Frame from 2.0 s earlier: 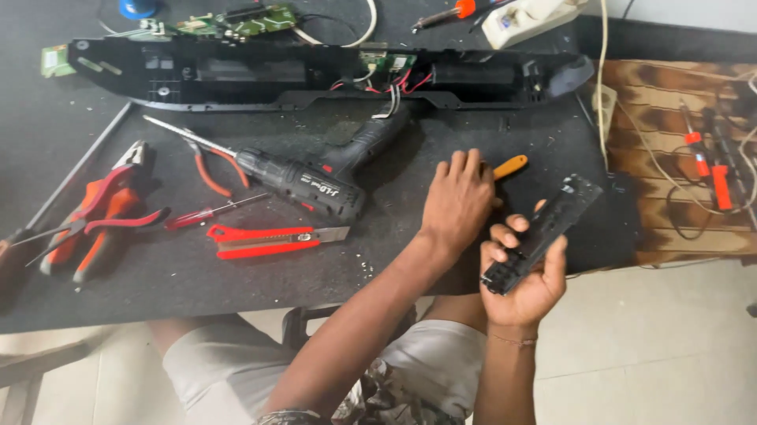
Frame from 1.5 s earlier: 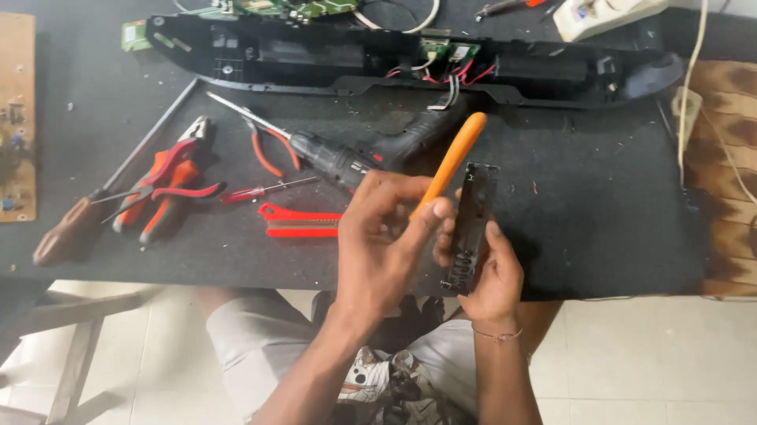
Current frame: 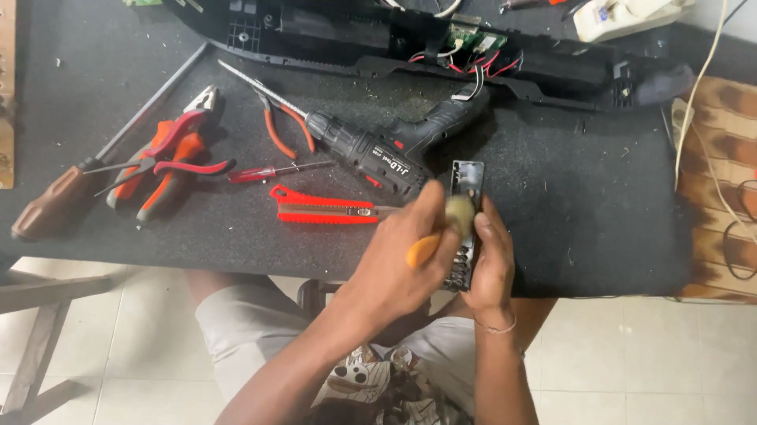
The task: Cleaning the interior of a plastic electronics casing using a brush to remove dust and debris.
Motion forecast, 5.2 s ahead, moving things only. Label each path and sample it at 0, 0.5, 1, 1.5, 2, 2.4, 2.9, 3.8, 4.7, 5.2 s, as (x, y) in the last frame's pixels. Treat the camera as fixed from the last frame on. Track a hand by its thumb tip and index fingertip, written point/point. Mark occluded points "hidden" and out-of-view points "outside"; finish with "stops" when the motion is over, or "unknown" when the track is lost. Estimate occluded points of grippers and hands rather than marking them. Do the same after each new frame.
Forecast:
black plastic casing panel: (464, 227) (460, 227) (458, 229) (454, 238) (454, 237) (459, 225) (468, 223) (478, 220) stops
orange-handled brush: (435, 238) (427, 232) (428, 218) (424, 226) (408, 217) (429, 255) (416, 270) (432, 291) (434, 277) (449, 290)
left hand: (457, 231)/(442, 228) (446, 217)/(436, 220) (443, 194)/(431, 208) (447, 208)/(439, 206) (435, 200)/(426, 206) (450, 244)/(438, 247) (437, 256)/(429, 262) (450, 273)/(431, 287) (456, 259)/(435, 264) (471, 276)/(449, 279)
right hand: (479, 218)/(467, 194) (477, 217)/(457, 197) (476, 216)/(454, 192) (473, 219)/(453, 196) (470, 228)/(449, 202) (480, 221)/(459, 197) (488, 219)/(466, 207) (495, 214)/(474, 202) (496, 217)/(467, 202) (494, 217)/(469, 207)

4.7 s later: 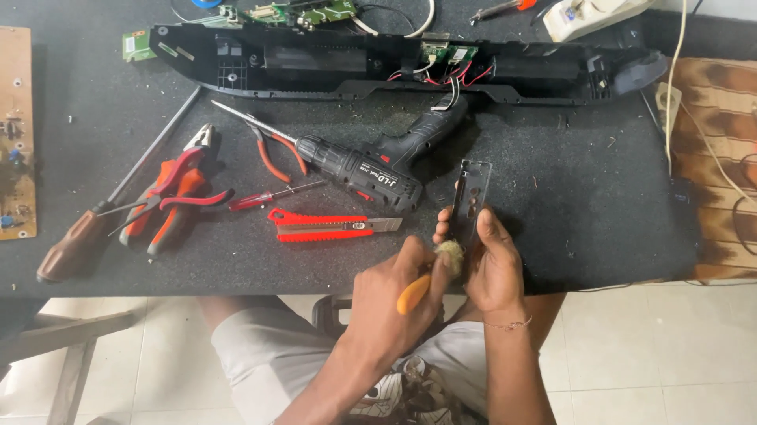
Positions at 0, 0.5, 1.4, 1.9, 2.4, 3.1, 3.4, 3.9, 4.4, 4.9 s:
black plastic casing panel: (466, 218) (466, 220) (466, 214) (465, 215) (459, 217) (457, 217) (459, 215) (463, 196) (446, 235) (442, 240)
orange-handled brush: (427, 279) (441, 290) (423, 273) (418, 271) (423, 263) (425, 242) (420, 237) (427, 239) (407, 220) (399, 220)
left hand: (447, 260)/(428, 266) (462, 274)/(441, 279) (445, 259)/(420, 267) (437, 255)/(415, 264) (441, 244)/(419, 257) (441, 223)/(423, 238) (434, 216)/(415, 229) (447, 222)/(433, 229) (424, 199)/(420, 210) (417, 199)/(403, 224)
right hand: (483, 215)/(456, 204) (482, 216)/(458, 209) (482, 210)/(458, 205) (481, 212)/(457, 204) (476, 217)/(454, 206) (468, 218)/(455, 196) (470, 217)/(457, 201) (483, 217)/(466, 208) (467, 220)/(448, 211) (457, 222)/(436, 212)

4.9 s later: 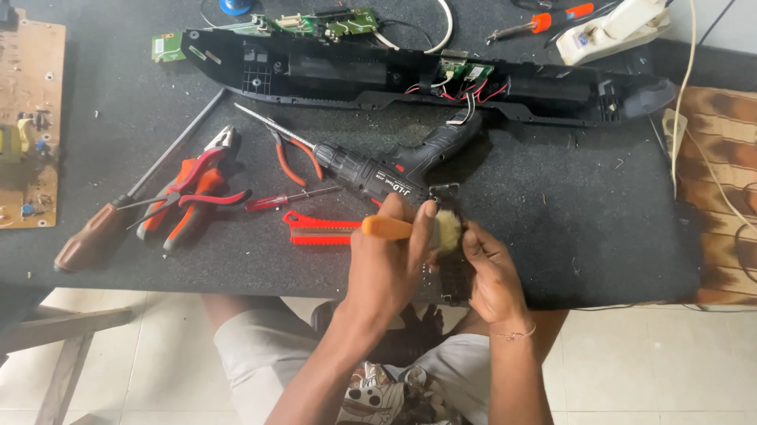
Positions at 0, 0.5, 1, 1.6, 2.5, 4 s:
black plastic casing panel: (451, 251) (445, 248) (448, 246) (451, 246) (464, 240) (459, 220)
orange-handled brush: (412, 230) (416, 232) (411, 225) (434, 236) (349, 285) (362, 279)
left hand: (430, 210)/(415, 234) (435, 212)/(419, 232) (431, 201)/(417, 225) (459, 219)/(437, 237) (361, 252)/(363, 287) (375, 260)/(392, 264)
right hand: (467, 235)/(446, 224) (458, 232)/(435, 220) (459, 233)/(438, 223) (457, 232)/(442, 215) (474, 235)/(452, 220) (471, 211)/(451, 203)

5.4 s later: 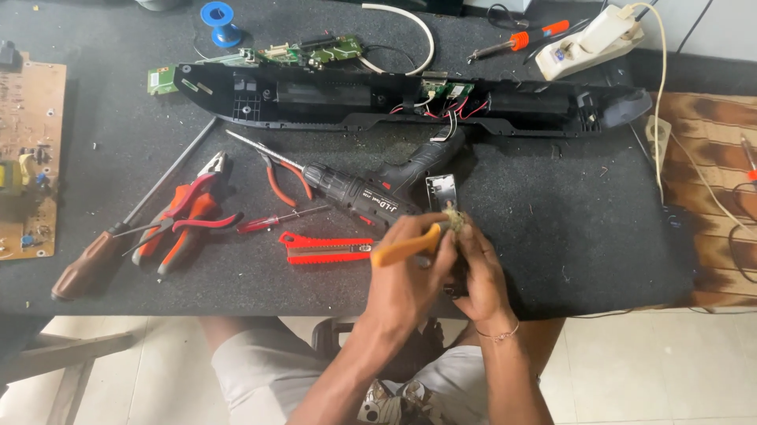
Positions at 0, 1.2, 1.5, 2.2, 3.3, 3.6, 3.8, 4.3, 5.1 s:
orange-handled brush: (420, 242) (411, 211) (411, 186) (438, 225) (424, 205) (447, 243) (441, 227) (433, 231) (430, 227)
left hand: (452, 236)/(447, 218) (451, 225)/(440, 205) (447, 198)/(434, 179) (460, 234)/(449, 216) (451, 209)/(437, 192) (462, 235)/(456, 222) (483, 276)/(445, 193) (438, 220)/(440, 200) (427, 224)/(448, 201)
right hand: (466, 227)/(446, 216) (466, 224)/(442, 208) (466, 218)/(438, 214) (476, 224)/(449, 238) (473, 225)/(448, 259) (476, 220)/(456, 246) (470, 219)/(439, 241) (459, 231)/(428, 206) (455, 239)/(429, 213)

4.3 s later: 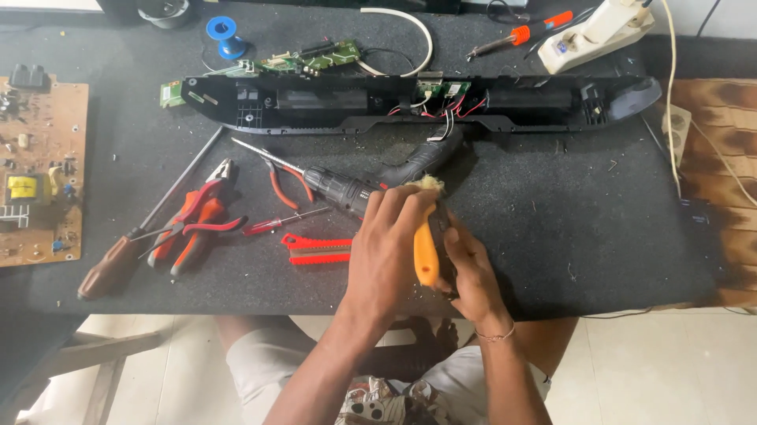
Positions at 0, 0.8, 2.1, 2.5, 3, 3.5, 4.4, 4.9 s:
black plastic casing panel: (441, 236) (443, 242) (443, 234) (444, 237) (447, 227) (448, 228) (462, 227) (467, 229)
orange-handled brush: (426, 230) (422, 226) (422, 245) (418, 243) (425, 279) (423, 288) (428, 301) (431, 299)
left hand: (431, 219)/(432, 199) (420, 223)/(439, 200) (437, 239)/(429, 231) (431, 235)/(429, 221) (451, 275)/(451, 256) (447, 279)/(450, 258) (450, 295)/(455, 277) (456, 296)/(464, 277)
right hand: (454, 229)/(426, 206) (452, 238)/(426, 212) (453, 224)/(428, 250) (457, 232)/(433, 252) (459, 228)/(432, 233) (463, 231)/(430, 239) (478, 225)/(440, 236) (489, 225)/(442, 237)

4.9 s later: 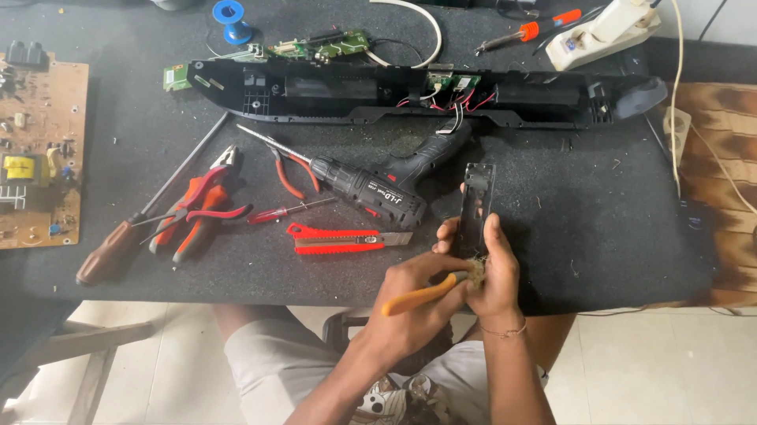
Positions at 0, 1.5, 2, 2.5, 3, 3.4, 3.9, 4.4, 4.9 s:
black plastic casing panel: (473, 221) (482, 200) (483, 214) (498, 216) (486, 213) (458, 224) (486, 213) (470, 214) (489, 207)
orange-handled brush: (438, 289) (446, 240) (435, 238) (396, 286) (440, 291) (434, 298) (386, 278) (434, 298) (448, 277)
left hand: (463, 286)/(471, 268) (468, 224)/(468, 209) (464, 212)/(462, 193) (423, 266)/(422, 256) (461, 281)/(466, 265) (428, 302)/(461, 274) (416, 261)/(417, 251) (449, 275)/(455, 268) (466, 264)/(473, 249)
right hand: (495, 217)/(448, 228) (497, 222)/(485, 197) (518, 215)/(476, 191) (517, 217)/(479, 191) (505, 220)/(467, 194) (479, 227)/(445, 200) (509, 218)/(469, 189) (496, 216)/(461, 191) (515, 221)/(466, 190)

